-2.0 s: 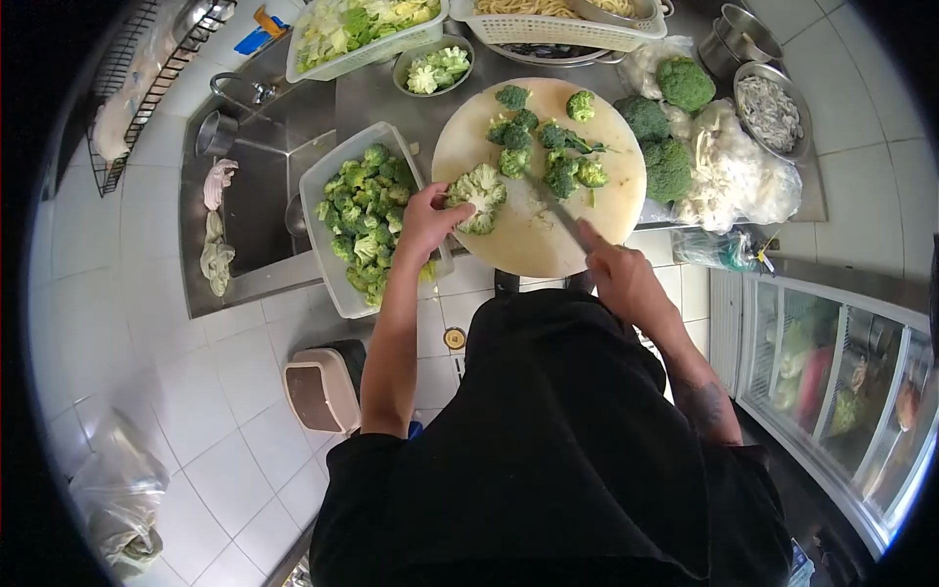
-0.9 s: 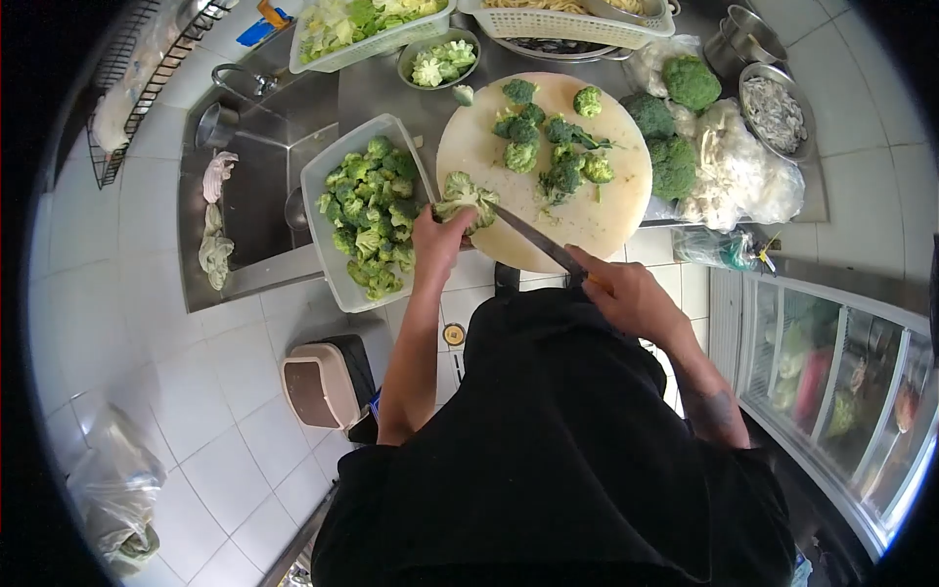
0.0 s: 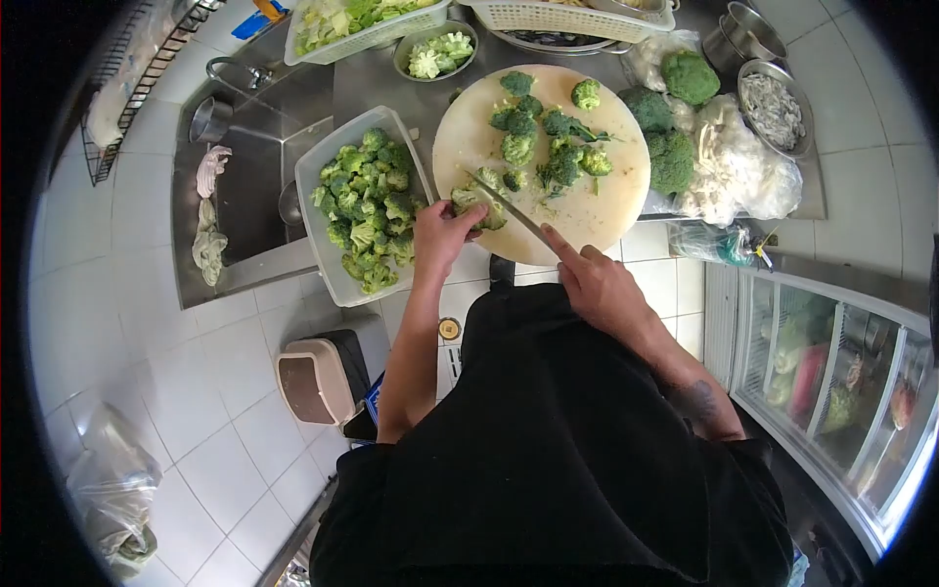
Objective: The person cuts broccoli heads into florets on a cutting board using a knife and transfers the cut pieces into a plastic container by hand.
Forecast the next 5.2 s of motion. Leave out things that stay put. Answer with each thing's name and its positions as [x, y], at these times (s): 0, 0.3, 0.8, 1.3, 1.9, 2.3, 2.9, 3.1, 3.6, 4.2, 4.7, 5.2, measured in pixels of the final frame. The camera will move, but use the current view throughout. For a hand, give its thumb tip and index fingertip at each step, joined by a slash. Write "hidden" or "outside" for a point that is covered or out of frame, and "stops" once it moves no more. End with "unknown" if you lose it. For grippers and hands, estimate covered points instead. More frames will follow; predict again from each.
kitchen knife: [525, 222] [524, 224] [532, 223] [519, 222] [521, 233] [492, 216] [573, 190] [583, 195] [635, 196] [648, 200] [654, 213] [671, 213]
partly cut broccoli head: [478, 201] [479, 204] [464, 202] [469, 210] [478, 212] [463, 203] [482, 192] [415, 180] hidden hidden hidden hidden
handful of broccoli florets: [516, 126] [516, 126] [516, 126] [516, 126] [516, 126] [516, 126] [516, 126] [516, 126] [522, 121] [493, 121] hidden hidden
left hand: [482, 206]/[474, 207] [483, 210]/[473, 212] [461, 207]/[447, 200] [477, 224]/[467, 211] [483, 233]/[473, 218] [463, 210]/[450, 203] [490, 209]/[477, 184] [428, 186]/[407, 168] [541, 155]/[519, 105] [511, 130]/[493, 106] [435, 125]/[406, 92] [525, 128]/[535, 87]
right hand: [565, 269]/[549, 225] [570, 276]/[550, 228] [559, 260]/[547, 220] [561, 270]/[545, 222] [568, 282]/[547, 233] [534, 262]/[512, 217] [596, 243]/[595, 197] [605, 249]/[605, 205] [644, 257]/[655, 216] [657, 260]/[669, 220] [660, 271]/[674, 234] [673, 277]/[687, 240]

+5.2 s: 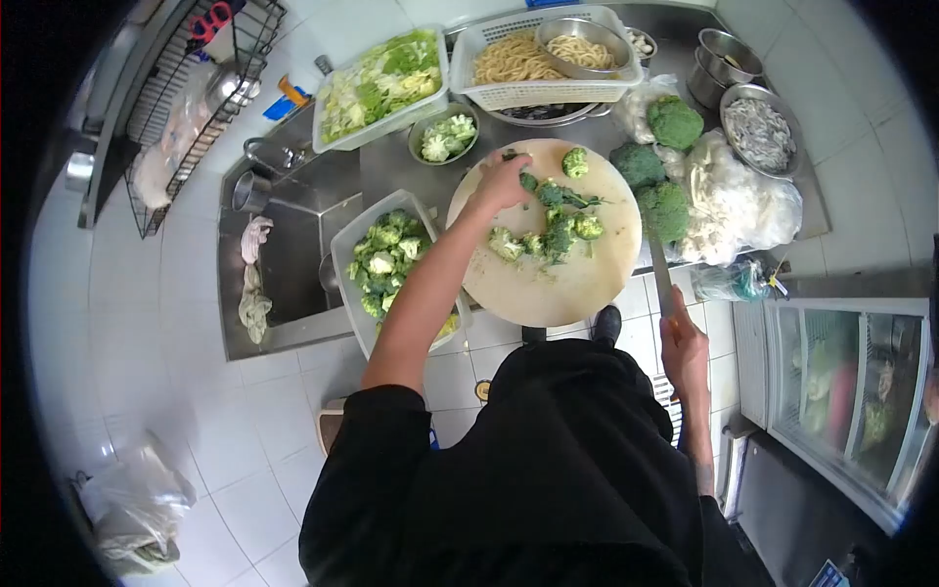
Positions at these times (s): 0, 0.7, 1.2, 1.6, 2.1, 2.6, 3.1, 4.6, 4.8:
kitchen knife: [659, 264] [676, 269] [696, 280] [692, 275] [686, 276] [685, 282] [677, 273] [685, 281] [685, 280]
light green broccoli floret: [575, 163] [575, 163] [570, 147] [533, 188] hidden hidden hidden hidden hidden
pale broccoli pieces: [509, 244] [509, 244] [509, 244] [509, 244] [509, 244] [526, 243] [481, 243] hidden hidden
left hand: [525, 201]/[530, 162] [415, 192]/[407, 174] [577, 164]/[576, 140] [556, 195]/[539, 178] [423, 278]/[399, 254] [535, 262]/[530, 236] [490, 259]/[477, 239] [599, 256]/[592, 209] [593, 240]/[589, 203]
right hand: [667, 324]/[677, 287] [681, 325]/[691, 292] [696, 330]/[707, 298] [696, 326]/[707, 292] [689, 323]/[699, 290] stops

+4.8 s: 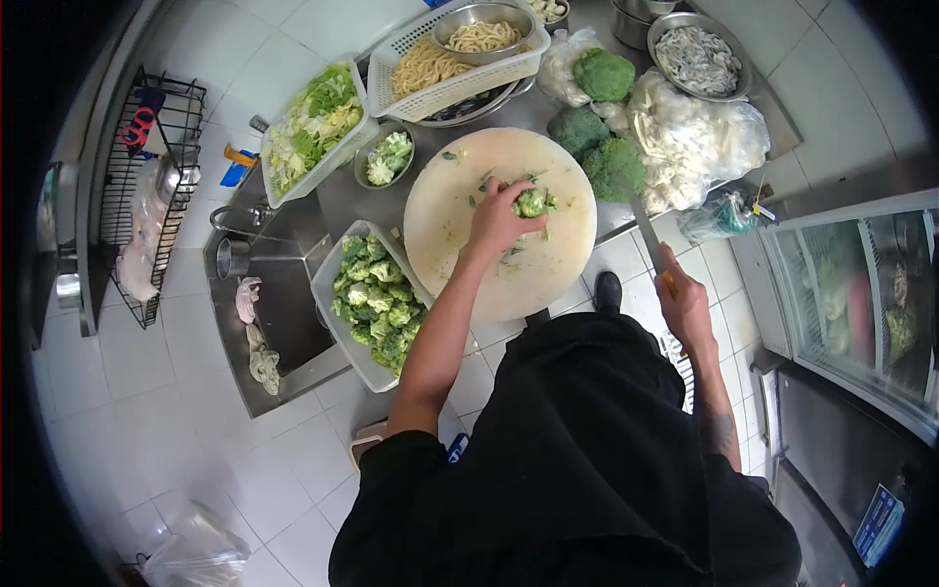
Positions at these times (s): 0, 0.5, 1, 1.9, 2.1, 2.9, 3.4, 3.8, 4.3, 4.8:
kitchen knife: [648, 235] [636, 229] [538, 260] [563, 248] [562, 241] [724, 251] [665, 191] [592, 227] [582, 211] [549, 197]
whole broccoli head: [613, 170] [613, 170] [613, 170] [613, 170] [613, 170] [619, 164] [489, 201] [534, 239] [505, 242] [484, 245]
leafy bunch of broccoli florets: [530, 203] [461, 224] [341, 282] hidden hidden hidden hidden hidden hidden hidden
left hand: [543, 219]/[530, 184] [417, 206]/[456, 192] [346, 276]/[326, 272] [360, 222]/[361, 203] [353, 258]/[343, 235] [626, 178]/[645, 150] [516, 223]/[490, 180] [533, 254]/[508, 229] [508, 252]/[475, 244] [493, 258]/[461, 256]
right hand: [661, 281]/[664, 245] [654, 277]/[654, 241] [579, 297]/[563, 266] [579, 301]/[589, 270] [586, 294]/[588, 258] [729, 292]/[738, 263] [687, 220]/[675, 187] [639, 261]/[621, 232] [627, 254]/[609, 217] [606, 257]/[586, 211]

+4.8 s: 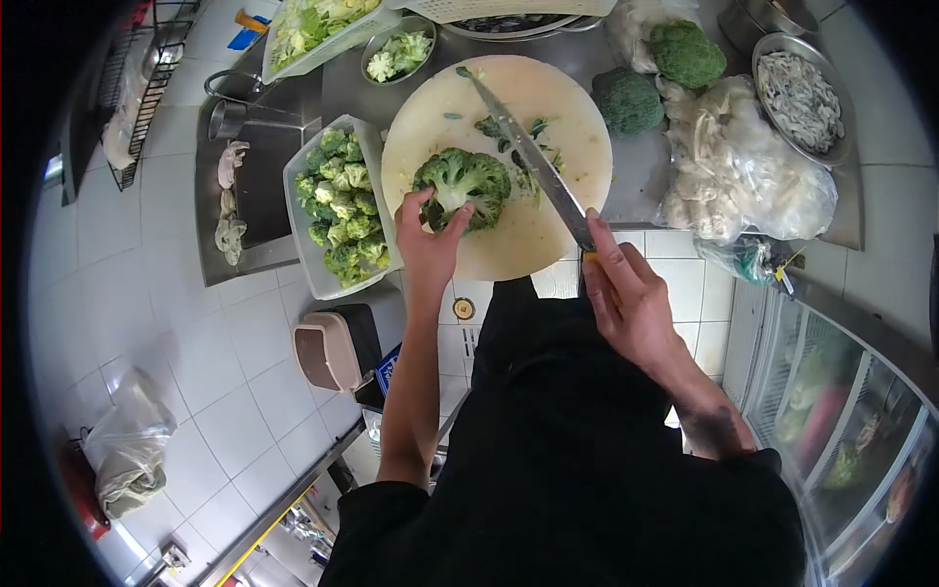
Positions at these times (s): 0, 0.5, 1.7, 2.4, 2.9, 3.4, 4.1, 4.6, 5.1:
kitchen knife: [546, 176] [539, 238] [561, 202] [552, 210] [542, 236] [529, 245] [531, 238] [529, 230] [506, 234]
whole broccoli head: [462, 189] [466, 187] [454, 190] [444, 190] [465, 197] [470, 197] [467, 195] [444, 199] [444, 197]
left hand: [465, 209]/[431, 194] [462, 207]/[433, 186] [440, 213]/[432, 188] [442, 196]/[415, 188] [469, 233]/[457, 202] [472, 245]/[443, 209] [467, 233]/[449, 207] [448, 219]/[425, 198] [454, 213]/[432, 192]
right hand: [585, 275]/[584, 215] [579, 294]/[567, 243] [600, 277]/[595, 222] [592, 278]/[586, 229] [583, 298]/[573, 246] [581, 313]/[562, 262] [591, 311]/[566, 253] [562, 297]/[554, 237] [548, 291]/[534, 244]

